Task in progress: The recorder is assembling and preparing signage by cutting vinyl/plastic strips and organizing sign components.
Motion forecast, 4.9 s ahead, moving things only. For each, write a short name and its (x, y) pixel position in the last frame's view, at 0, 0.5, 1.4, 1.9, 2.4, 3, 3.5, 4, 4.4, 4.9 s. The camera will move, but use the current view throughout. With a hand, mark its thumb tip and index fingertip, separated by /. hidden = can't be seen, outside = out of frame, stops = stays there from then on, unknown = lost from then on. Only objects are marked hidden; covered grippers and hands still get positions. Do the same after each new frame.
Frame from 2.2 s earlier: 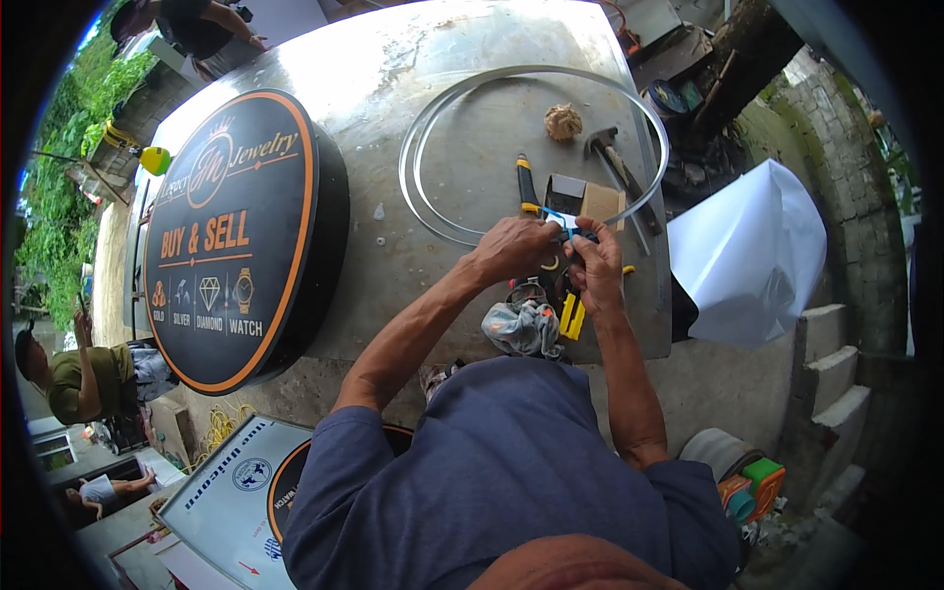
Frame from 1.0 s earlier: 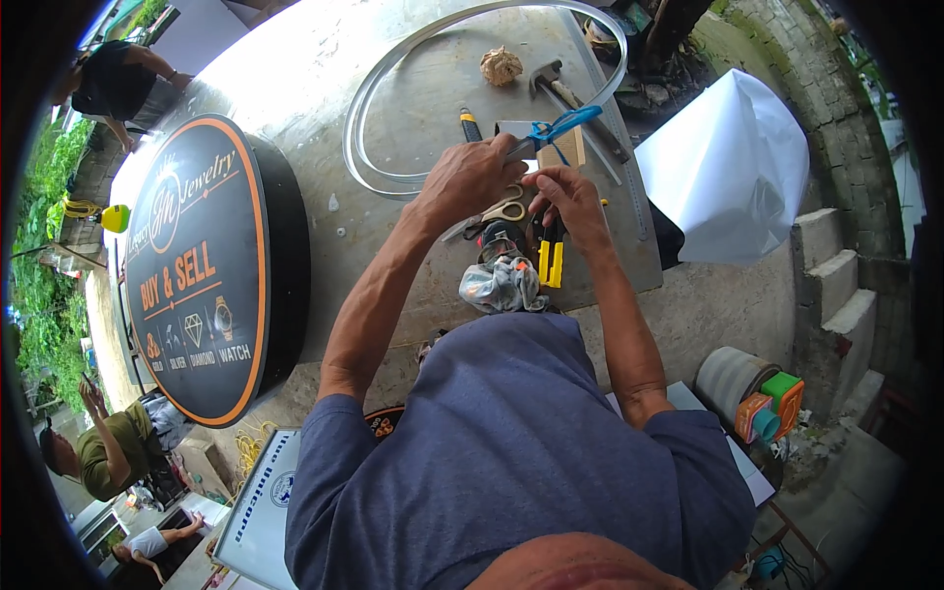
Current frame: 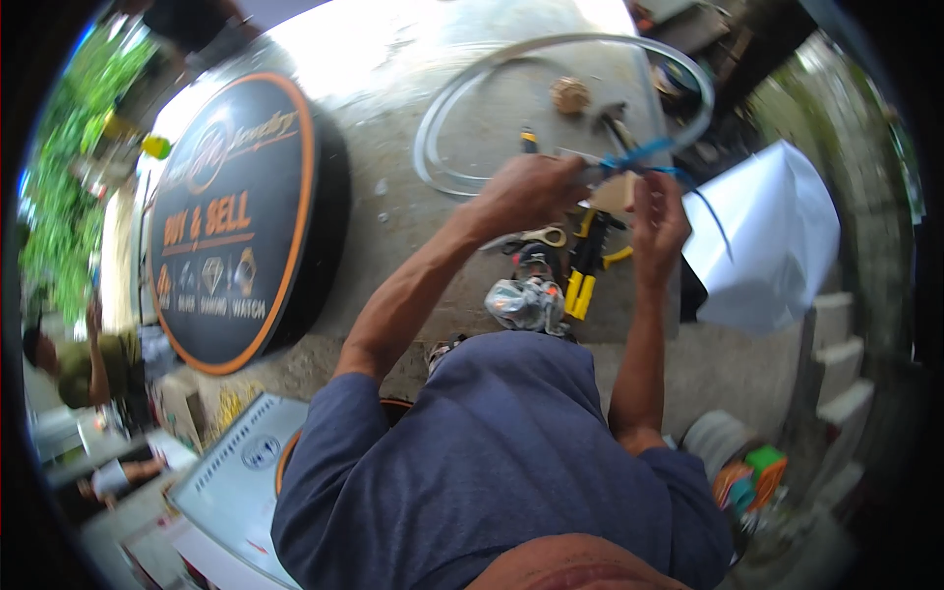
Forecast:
coiled silver metal strips: (568, 38) (514, 54) (565, 46) (536, 40) (483, 53) (478, 57) (484, 52) (495, 37) (544, 31) (528, 19)
blue plastic tie strap: (642, 156) (653, 172) (654, 185) (643, 210) (592, 241) (552, 253) (558, 250) (574, 232) (633, 196) (625, 150)
left hand: (584, 198)/(572, 180) (601, 208)/(587, 188) (609, 217)/(599, 200) (598, 230)/(589, 215) (538, 263)/(536, 256) (514, 269)/(514, 263) (512, 269)/(513, 260) (526, 248)/(528, 236) (582, 219)/(576, 203) (585, 181)/(571, 167)
right hand: (638, 185)/(647, 174) (648, 181)/(653, 179) (669, 227)/(671, 195) (651, 229)/(651, 226) (391, 178)/(393, 165) (339, 131)/(359, 111) (346, 155)/(368, 131) (530, 267)/(521, 252) (629, 231)/(635, 217) (623, 176)/(637, 155)

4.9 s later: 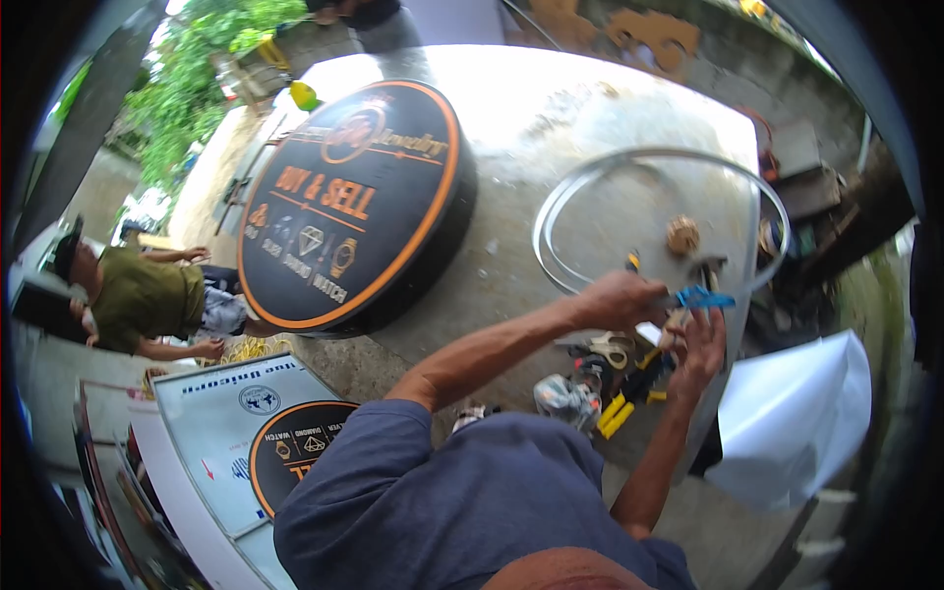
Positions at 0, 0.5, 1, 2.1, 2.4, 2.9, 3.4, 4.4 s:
coiled silver metal strips: (661, 152) (666, 154) (692, 171) (653, 170) (680, 163) (685, 156) (637, 165) (697, 164)
blue plastic tie strap: (701, 299) (700, 271) (687, 267) (688, 305) (708, 293) (695, 274) (656, 262) (674, 261)
left hand: (657, 317)/(650, 301) (652, 300)/(660, 282) (651, 306)/(665, 269) (651, 314)/(662, 289) (656, 292)/(658, 263) (655, 295)/(661, 268) (658, 322)/(666, 297) (660, 285)/(660, 255)
right hand: (690, 323)/(709, 306) (679, 274)/(679, 266) (683, 303)/(688, 295) (717, 358)/(709, 353) (770, 416)/(765, 406) (682, 302)/(700, 284) (694, 287)/(699, 286) (685, 370)/(690, 366)

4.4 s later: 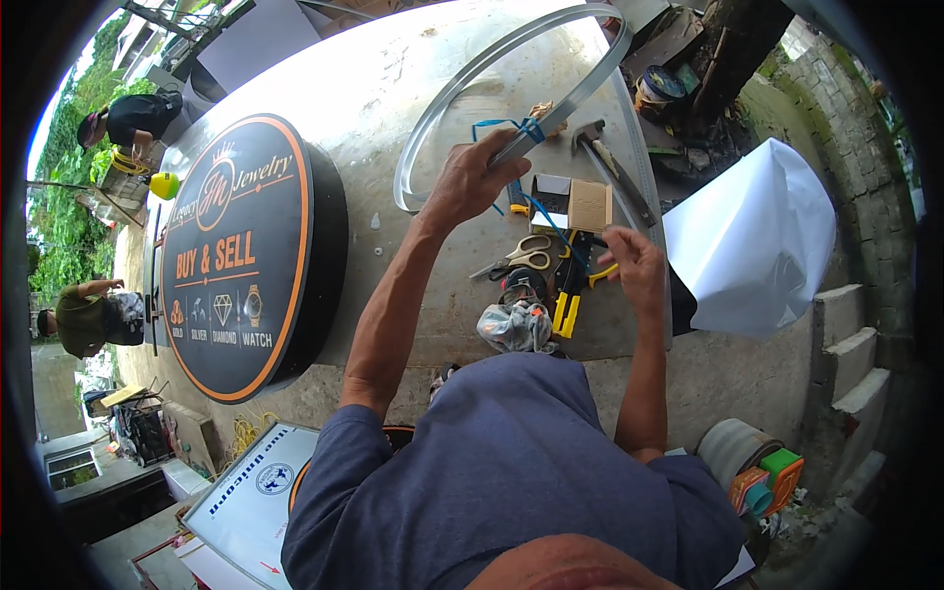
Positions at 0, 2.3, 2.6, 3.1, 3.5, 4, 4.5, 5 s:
coiled silver metal strips: (509, 41) (504, 61) (471, 84) (441, 109) (488, 90) (648, 351) (673, 479) (738, 534)
blue plastic tie strap: (524, 136) (543, 266) stops
left hand: (527, 167)/(516, 142) (571, 237)/(568, 213) (580, 249)/(575, 226) (587, 245)/(567, 237) (607, 265)/(593, 255) (647, 338)/(636, 320) (701, 440)/(697, 418) (778, 480)/(781, 462)
right hand: (606, 238)/(611, 233) (669, 155)/(646, 144) (676, 162)/(656, 155) (673, 162)/(656, 165) (699, 166)/(682, 169) (803, 278)/(787, 274) (842, 421)/(834, 413) unknown

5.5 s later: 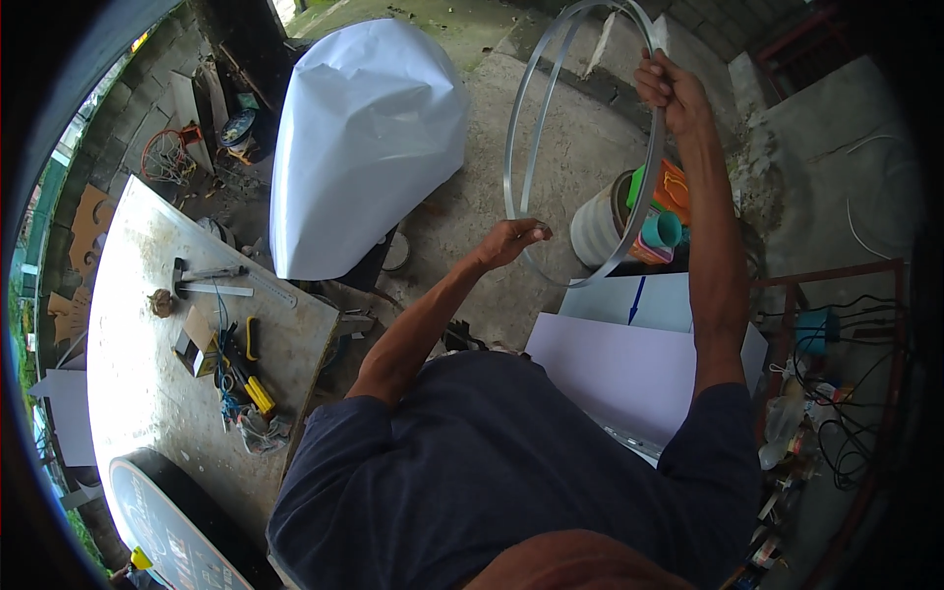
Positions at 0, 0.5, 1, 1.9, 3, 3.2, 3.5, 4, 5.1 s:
coiled silver metal strips: (649, 177) (622, 152) (586, 80) (565, 125) outside (535, 28) (506, 87) (465, 175) (534, 299)
left hand: (544, 235)/(548, 234) (538, 232)/(542, 230) (599, 89)/(588, 90) (525, 9)/(508, 18) (541, 4)/(520, 20) (532, 40)/(514, 57) (510, 95)/(495, 110) (503, 211)/(476, 201) (570, 210)/(555, 206)
right hand: (660, 50)/(645, 54) (631, 60)/(621, 63) (603, 42)/(584, 47) (605, 48)/(599, 43) (542, 127)/(538, 137) (548, 89)/(530, 100) (517, 68)/(494, 72) (496, 110)/(471, 117) (573, 221)/(550, 220)

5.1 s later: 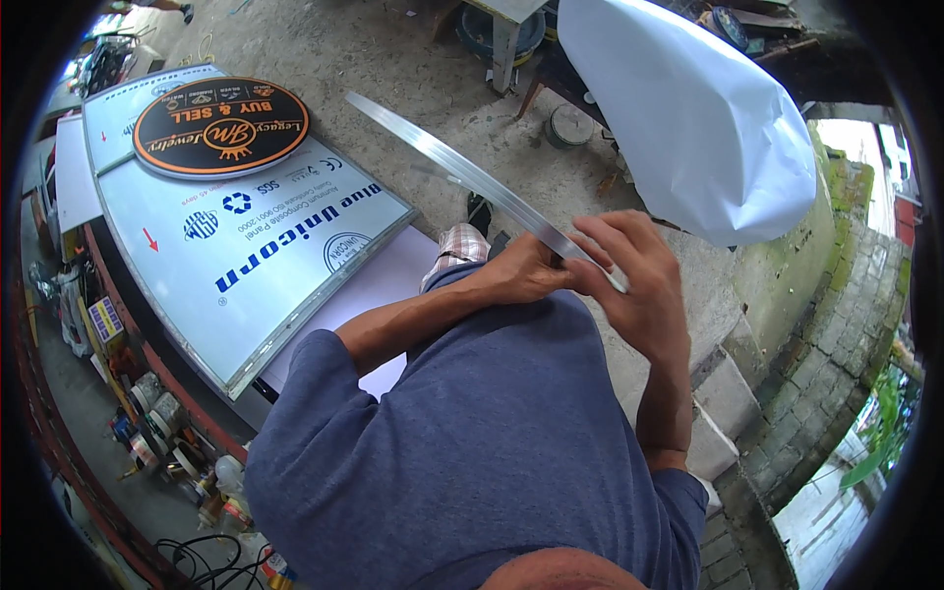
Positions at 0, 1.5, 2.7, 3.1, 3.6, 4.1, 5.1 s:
coiled silver metal strips: (487, 187) (514, 87) (522, 119) (554, 74) (541, 20) (602, 20) (599, 106)
left hand: (590, 276)/(600, 260) (536, 127)/(564, 115) (530, 149)/(554, 139) (650, 213)/(669, 199) (601, 156)/(626, 155) (339, 22)/outside outside
right hand: (582, 260)/(589, 226) (567, 163)/(582, 149) (561, 165)/(570, 174) (560, 57)/(580, 42) (579, 47)/(587, 47) (739, 201)/(732, 186) (680, 195)/(656, 187)

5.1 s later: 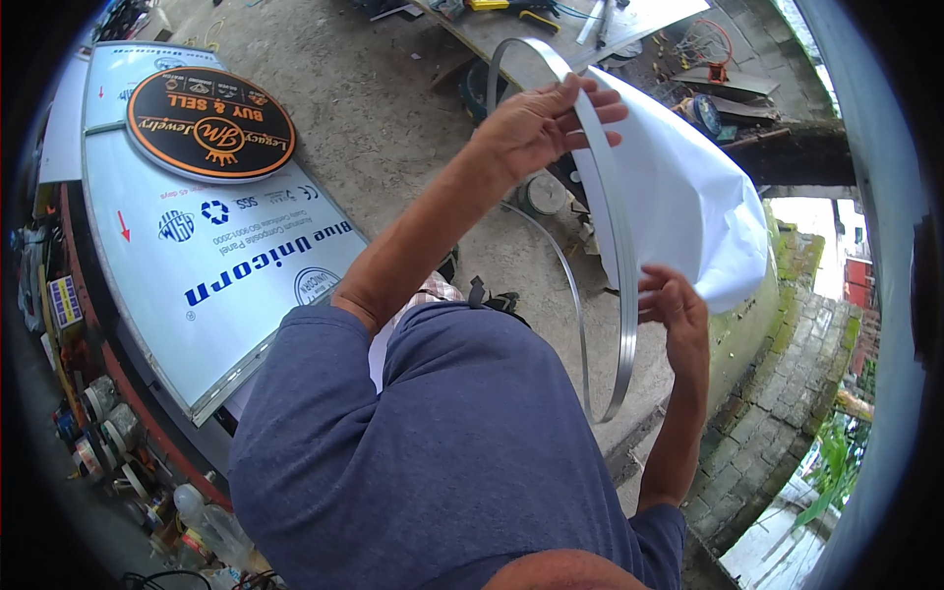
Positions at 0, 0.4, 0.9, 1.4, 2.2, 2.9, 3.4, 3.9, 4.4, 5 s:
coiled silver metal strips: (617, 206) (722, 239) (772, 311) (784, 290) (744, 264) (639, 299) (651, 291) (639, 284) (632, 315) (559, 369)
left hand: (567, 74)/(588, 87) (704, 213)/(723, 213) (580, 145)/(614, 150) (577, 138)/(591, 136) (574, 115)/(583, 117) (594, 142)/(603, 143) (605, 145)/(614, 149) (586, 126)/(590, 129) (615, 193)/(612, 202) (548, 174)/(550, 184)
right hand: (665, 283)/(643, 274) (715, 311)/(728, 297) (743, 409)/(755, 395) (747, 439)/(760, 425) (746, 412)/(745, 401) (684, 337)/(658, 335) (656, 223)/(637, 233) (633, 233)/(634, 244) (636, 241)/(631, 255) (639, 356)/(602, 346)

